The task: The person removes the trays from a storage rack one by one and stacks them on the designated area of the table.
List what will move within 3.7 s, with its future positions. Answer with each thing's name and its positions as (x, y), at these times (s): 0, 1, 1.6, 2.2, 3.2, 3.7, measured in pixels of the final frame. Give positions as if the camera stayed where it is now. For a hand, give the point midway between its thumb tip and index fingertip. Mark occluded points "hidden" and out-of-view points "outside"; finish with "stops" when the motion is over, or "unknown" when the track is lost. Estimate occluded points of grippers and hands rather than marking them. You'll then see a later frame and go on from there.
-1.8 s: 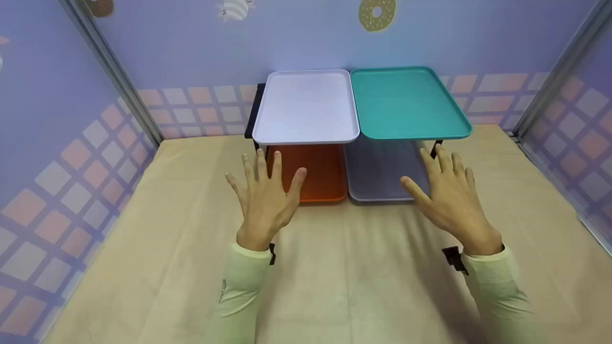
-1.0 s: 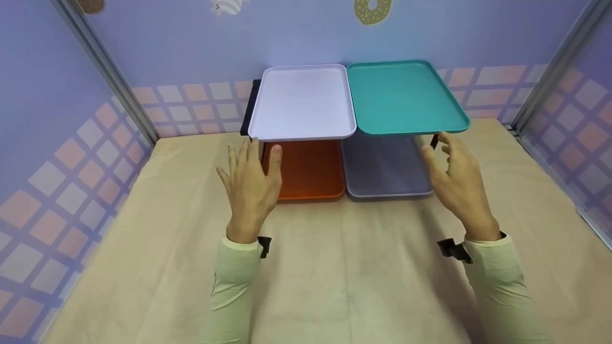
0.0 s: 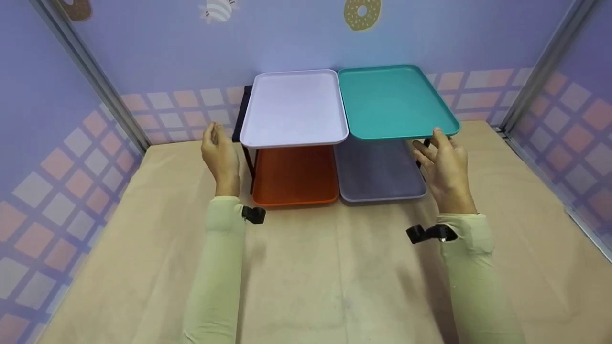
teal tray: (394, 101) (393, 102) (402, 102) (412, 105) (434, 117) hidden

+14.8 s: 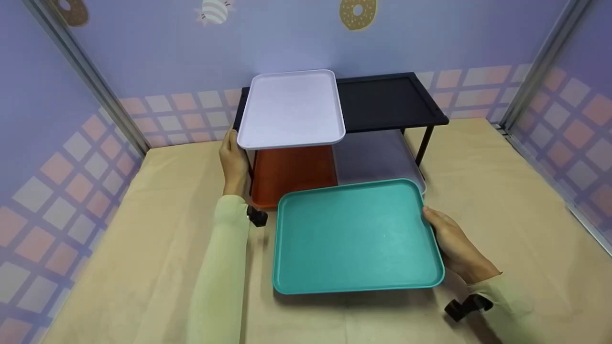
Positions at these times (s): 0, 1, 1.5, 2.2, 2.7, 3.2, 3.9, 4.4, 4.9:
teal tray: (355, 237) (351, 244) (351, 247) (351, 249) stops
right hand: (414, 204) (404, 210) (409, 211) (408, 217) (407, 219) (408, 220) (409, 220) (409, 206) (373, 180)

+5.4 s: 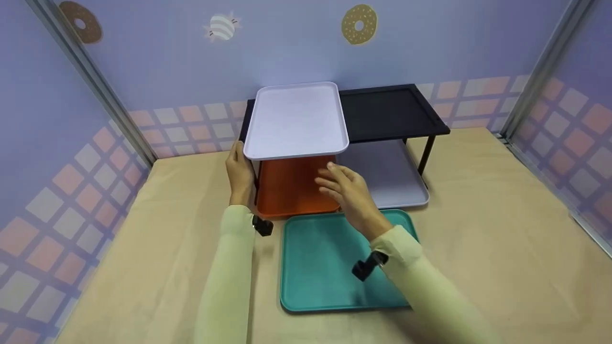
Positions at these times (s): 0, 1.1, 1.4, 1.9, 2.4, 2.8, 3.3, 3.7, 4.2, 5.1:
pale lavender tray: (296, 119) (299, 120) (312, 121) (337, 123) (344, 123) (351, 125) (365, 129) (376, 130) (384, 131) hidden
right hand: (324, 162) (313, 145) (332, 143) (366, 135) (378, 134) (388, 137) (410, 143) (423, 146) (435, 147) unknown

